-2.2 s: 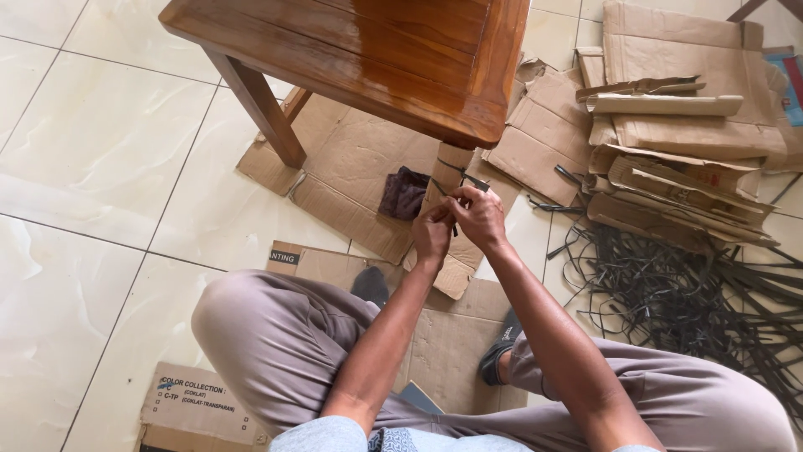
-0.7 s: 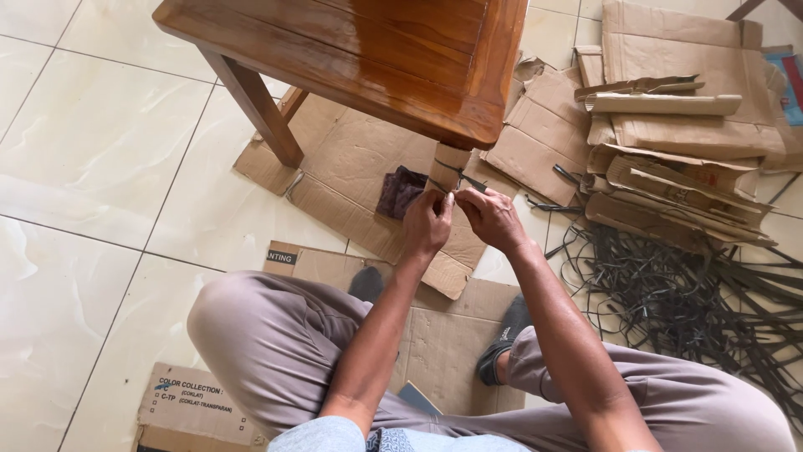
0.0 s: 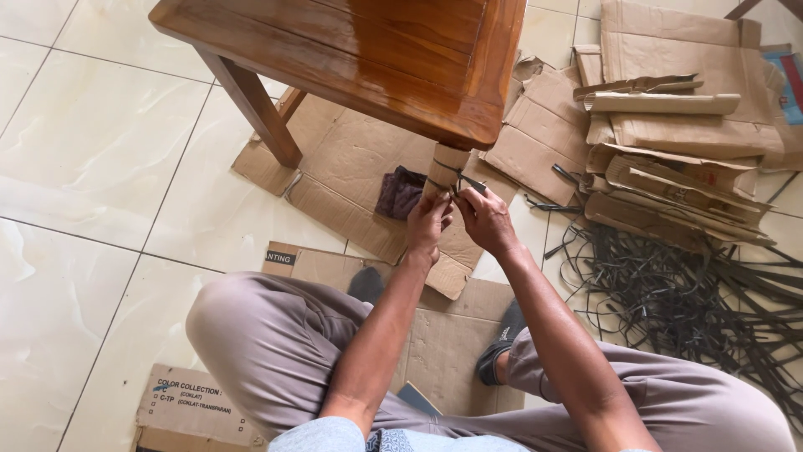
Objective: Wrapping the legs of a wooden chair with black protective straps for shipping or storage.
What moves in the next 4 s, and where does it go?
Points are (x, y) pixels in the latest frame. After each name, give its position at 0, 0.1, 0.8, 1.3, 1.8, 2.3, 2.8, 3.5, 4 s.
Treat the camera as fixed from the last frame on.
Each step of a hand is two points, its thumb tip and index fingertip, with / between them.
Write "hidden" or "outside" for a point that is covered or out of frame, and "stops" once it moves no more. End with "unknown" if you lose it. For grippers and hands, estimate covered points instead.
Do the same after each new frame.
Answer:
left hand: (449, 195)/(446, 197) (450, 196)/(446, 198) (448, 204)/(446, 192) (457, 200)/(449, 198) (444, 199)/(441, 201) (449, 206)/(446, 207) (440, 201)/(445, 191) (432, 202)/(442, 197) (442, 206)/(449, 201)
right hand: (459, 199)/(457, 196) (458, 199)/(458, 196) (453, 198)/(452, 197) (468, 193)/(470, 190) (467, 181)/(477, 182) (467, 180)/(475, 180) (466, 191)/(460, 188) (461, 192)/(458, 189) (460, 198)/(457, 188)

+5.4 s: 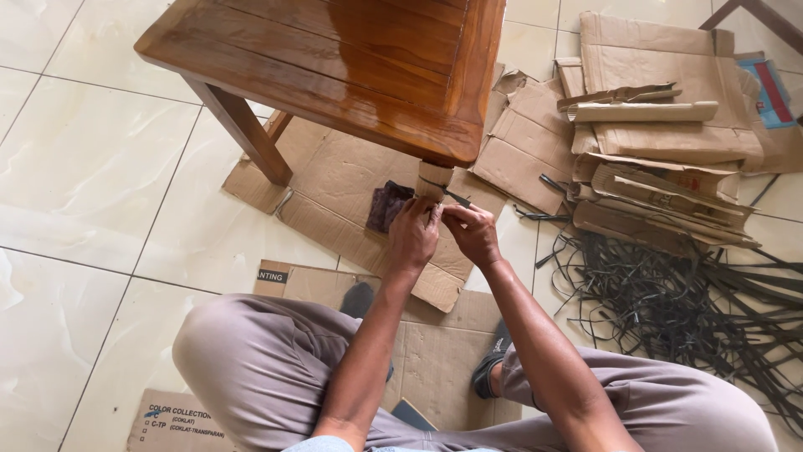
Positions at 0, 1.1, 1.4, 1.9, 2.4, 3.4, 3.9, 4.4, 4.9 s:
left hand: (440, 209)/(438, 208) (443, 202)/(437, 210) (440, 203)/(435, 208) (435, 205)/(433, 209) (437, 205)/(435, 210) (439, 207)/(436, 208) (438, 210)/(436, 213) (431, 209)/(430, 211) (442, 225)/(439, 231)
right hand: (444, 214)/(440, 208) (445, 211)/(442, 210) (444, 212)/(441, 206) (446, 204)/(449, 203) (443, 209)/(443, 201) (444, 205)/(440, 205) (442, 205)/(438, 207) (443, 209)/(445, 210) (460, 231)/(463, 241)

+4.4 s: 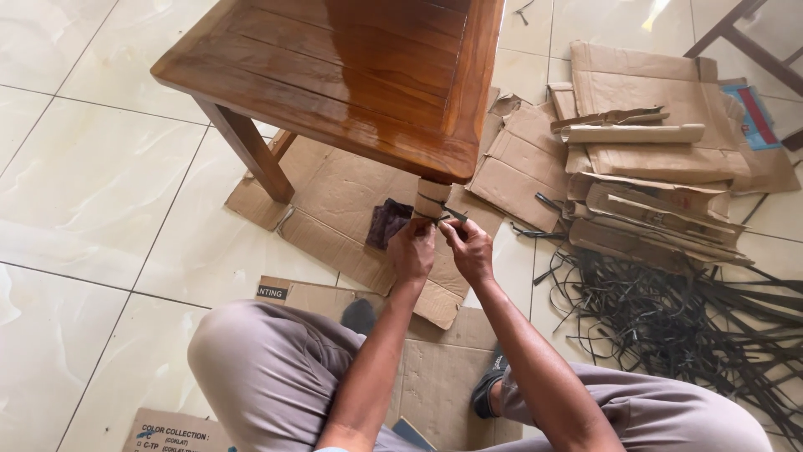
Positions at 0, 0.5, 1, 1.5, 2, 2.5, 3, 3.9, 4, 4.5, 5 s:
black rubber strap: (437, 221) (450, 230) stops
black rubber strap: hidden hidden hidden hidden hidden (570, 292) (593, 252) (590, 252) (582, 248) (529, 240) (488, 260)
left hand: (431, 225)/(429, 227) (441, 240)/(438, 246) (506, 298)/(505, 289) (522, 269)/(519, 260) (540, 291)/(535, 283) (546, 291)/(539, 282) (574, 256)/(600, 226) (578, 251)/(577, 248) (576, 247)/(577, 244) (511, 244)/(514, 242) (430, 239)/(435, 250)
right hand: (442, 225)/(444, 226) (458, 246)/(462, 256) (503, 312)/(504, 314) (581, 347)/(578, 348) (568, 332)/(569, 323) (570, 299)/(562, 298) (582, 248)/(580, 245) (653, 236)/(638, 230) (625, 232)/(605, 228) (539, 236)/(542, 243) (527, 218)/(524, 226)

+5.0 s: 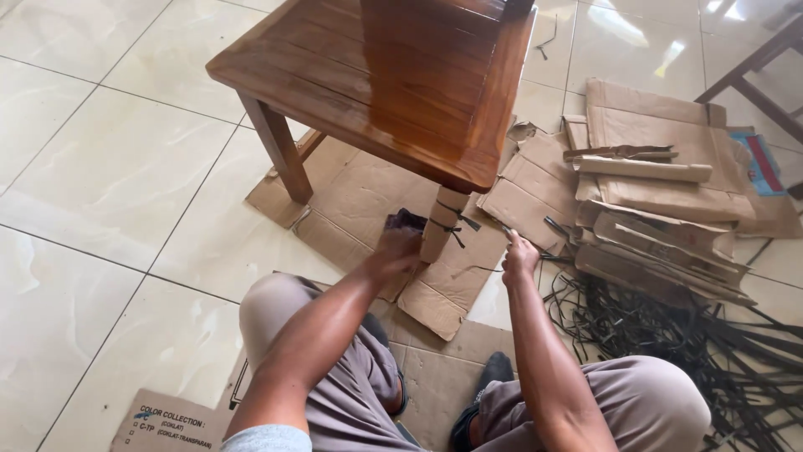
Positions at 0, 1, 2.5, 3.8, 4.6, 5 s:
black rubber strap: (474, 266) (454, 233) (432, 257) (436, 266) (436, 256) (435, 255)
left hand: (420, 239)/(424, 250) (421, 212)/(431, 201) (417, 248)/(420, 247) (439, 253)/(432, 257) (438, 260)/(433, 256) (435, 259)/(431, 254)
right hand: (514, 230)/(511, 237) (445, 211)/(444, 211) (453, 245)/(451, 247) (438, 271)/(436, 269) (444, 266)/(441, 254) (444, 263)/(440, 256)

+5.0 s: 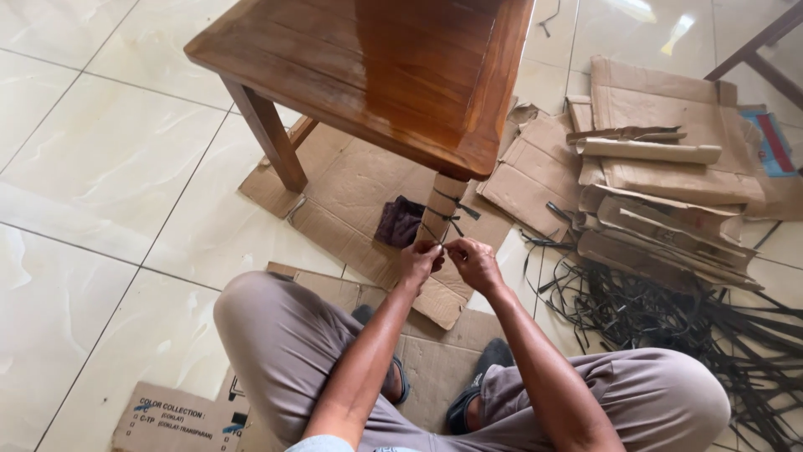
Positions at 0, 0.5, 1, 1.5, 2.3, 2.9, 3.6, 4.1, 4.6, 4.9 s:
left hand: (440, 249)/(436, 244) (442, 245)/(438, 246) (440, 245)/(439, 251) (439, 256)/(439, 258) (428, 241)/(429, 250) (430, 235)/(434, 240) (436, 250)/(435, 256) (435, 249)/(434, 253) (425, 240)/(418, 214) (424, 241)/(421, 214)
right hand: (449, 254)/(445, 247) (454, 256)/(453, 250) (443, 252)/(445, 243) (441, 249)/(437, 244) (440, 251)/(437, 248) (441, 248)/(442, 244) (441, 251)/(437, 243) (442, 246)/(445, 242) (455, 233)/(458, 232) (450, 235)/(451, 229)

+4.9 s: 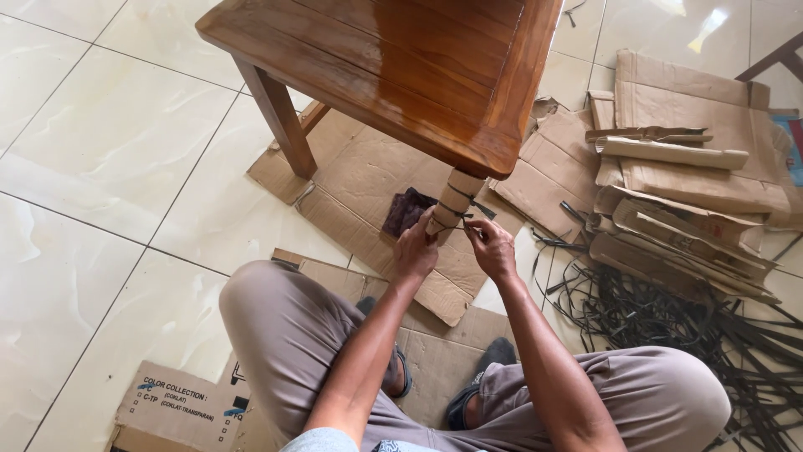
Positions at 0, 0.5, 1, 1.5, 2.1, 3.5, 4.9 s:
left hand: (437, 235)/(435, 207) (434, 230)/(436, 234) (438, 247)/(439, 244) (452, 248)/(451, 239) (451, 249)/(452, 243) (445, 252)/(454, 247) (451, 234)/(449, 235)
right hand: (464, 231)/(465, 225) (465, 228)/(467, 225) (465, 229)/(466, 228) (459, 240)/(458, 240) (455, 240)/(460, 238) stops

